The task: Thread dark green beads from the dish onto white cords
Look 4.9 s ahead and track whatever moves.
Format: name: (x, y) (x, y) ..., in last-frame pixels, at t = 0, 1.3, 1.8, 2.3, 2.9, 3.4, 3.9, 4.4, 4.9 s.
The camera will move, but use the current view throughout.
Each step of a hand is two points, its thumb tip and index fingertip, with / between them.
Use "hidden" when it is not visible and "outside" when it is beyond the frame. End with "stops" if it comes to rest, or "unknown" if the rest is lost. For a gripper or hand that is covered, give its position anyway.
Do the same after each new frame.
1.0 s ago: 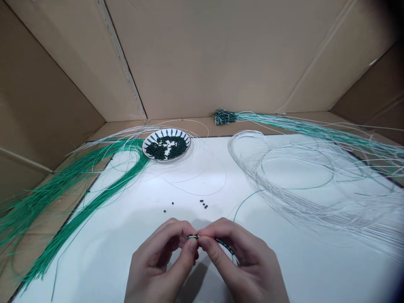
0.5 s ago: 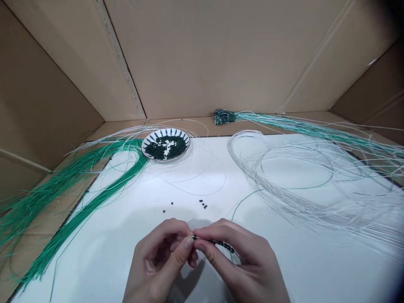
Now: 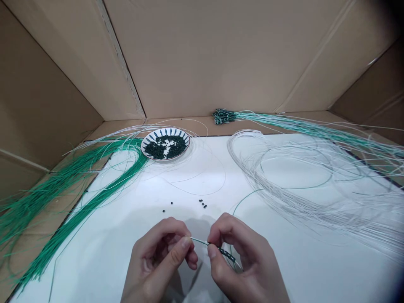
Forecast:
beaded white and green cord strand: (226, 253) (236, 269) (238, 272) (244, 280) (245, 278) (245, 273) (243, 267) stops
small dark green bead: hidden (189, 245) (192, 247) (197, 256) hidden hidden hidden hidden hidden
left hand: (197, 233)/(191, 247) (196, 241)/(192, 245) (198, 246)/(194, 249) (190, 254)/(203, 260) (193, 261)/(209, 264) (189, 260)/(212, 256) (191, 254)/(208, 258) (191, 251)/(203, 258) (191, 253)/(204, 261)

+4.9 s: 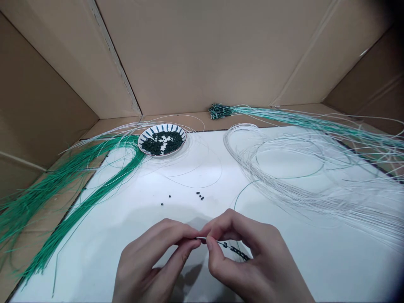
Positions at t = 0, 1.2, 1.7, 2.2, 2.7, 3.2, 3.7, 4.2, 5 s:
beaded white and green cord strand: (234, 249) (237, 246) (235, 248) (233, 252) (236, 248) (236, 250) (233, 249) (234, 252) (237, 258)
left hand: (189, 240)/(200, 245) (191, 239)/(202, 242) (190, 238)/(199, 246) (188, 239)/(202, 245) (192, 238)/(206, 245) (190, 240)/(205, 248) (195, 234)/(198, 234) (194, 234)/(197, 239) (206, 237)/(199, 243)
right hand: (213, 242)/(204, 246) (210, 237)/(205, 247) (210, 239)/(203, 247) (207, 240)/(202, 248) (209, 236)/(205, 247) (205, 237)/(203, 244) (204, 241)/(198, 244) (207, 239)/(203, 242) (209, 240)/(206, 244)

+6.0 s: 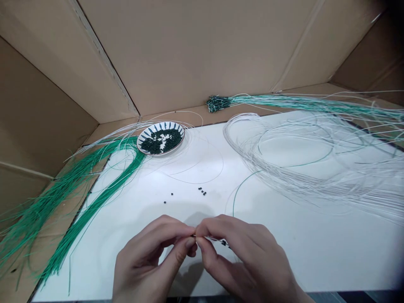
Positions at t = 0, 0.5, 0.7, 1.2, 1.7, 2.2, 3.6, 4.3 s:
beaded white and green cord strand: (227, 245) (230, 241) (230, 240) (229, 240) (224, 237) (222, 231) (224, 247) (224, 245)
small dark green bead: (192, 234) (191, 232) (191, 230) (192, 237) (191, 232) (193, 228) (184, 229) (187, 230)
left hand: (191, 234)/(200, 241) (197, 229)/(197, 233) (201, 227)/(194, 228) (191, 233)/(196, 242) (192, 230)/(197, 236) (189, 228)/(196, 235) (188, 228)/(183, 224) (182, 229)/(190, 226)
right hand: (203, 236)/(197, 241) (200, 232)/(197, 242) (201, 232)/(198, 243) (198, 235)/(195, 239) (197, 233)/(194, 238) (198, 232)/(189, 235) (203, 237)/(197, 245) (204, 236)/(194, 239)

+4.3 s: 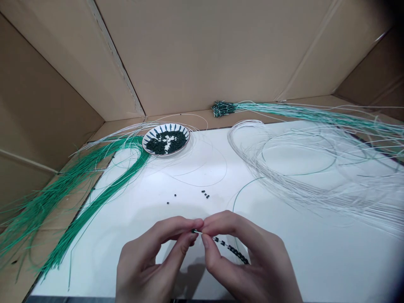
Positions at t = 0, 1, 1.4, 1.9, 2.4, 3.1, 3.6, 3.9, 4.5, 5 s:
beaded white and green cord strand: (230, 248) (233, 242) (233, 239) (261, 230) (272, 236) (268, 233) (266, 236) (247, 237) (224, 244) (219, 248)
small dark green bead: (194, 231) (205, 236) hidden hidden hidden hidden hidden hidden hidden hidden
small dark green bead: (204, 192) (204, 192) (204, 192) (204, 192) hidden hidden (219, 217) (207, 222) (190, 231) (183, 235)
left hand: (188, 230)/(198, 227) (194, 232)/(202, 242) (198, 232)/(203, 245) (227, 214)/(231, 224) (204, 193)/(215, 196) (209, 199)/(219, 203) (221, 217)/(222, 222) (213, 219)/(203, 228) (187, 230)/(192, 236) (187, 232)/(186, 237)
right hand: (210, 238)/(201, 240) (207, 240)/(205, 241) (214, 240)/(209, 244) (238, 224)/(237, 231) (250, 224)/(251, 236) (246, 221)/(247, 232) (242, 226)/(244, 236) (224, 230)/(224, 239) (205, 237)/(200, 248) (201, 242)/(197, 256)

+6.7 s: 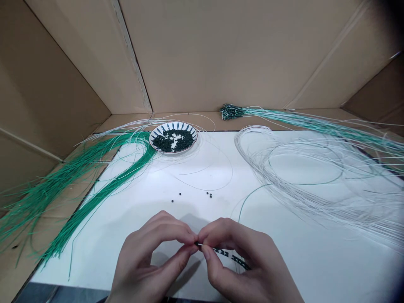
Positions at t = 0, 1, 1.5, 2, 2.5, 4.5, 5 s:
beaded white and green cord strand: (229, 255) (229, 243) (231, 245) (229, 247) (230, 252) (239, 280) (239, 284)
small dark green bead: (197, 244) (194, 241) (192, 240) (192, 242) (192, 250) (192, 278) (193, 282)
left hand: (188, 242)/(199, 248) (195, 234)/(196, 238) (201, 241)/(196, 239) (203, 245)/(197, 248) (206, 256)/(192, 256) outside/(161, 283) (213, 301)/(160, 284)
right hand: (208, 251)/(198, 253) (205, 240)/(202, 246) (211, 243)/(210, 249) (207, 243)/(204, 251) (208, 250)/(203, 255) unknown

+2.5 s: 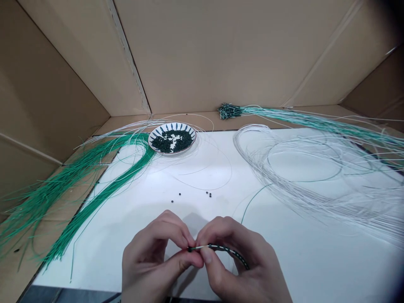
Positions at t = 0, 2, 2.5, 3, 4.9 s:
beaded white and green cord strand: (229, 250) (237, 277) (236, 281) (238, 262) (233, 241)
small dark green bead: (190, 249) (191, 277) (192, 280) (201, 265) hidden
left hand: (205, 255)/(190, 254) (207, 301)/(160, 282) (210, 298)/(160, 283) (218, 277)/(200, 274) (201, 232)/(203, 245)

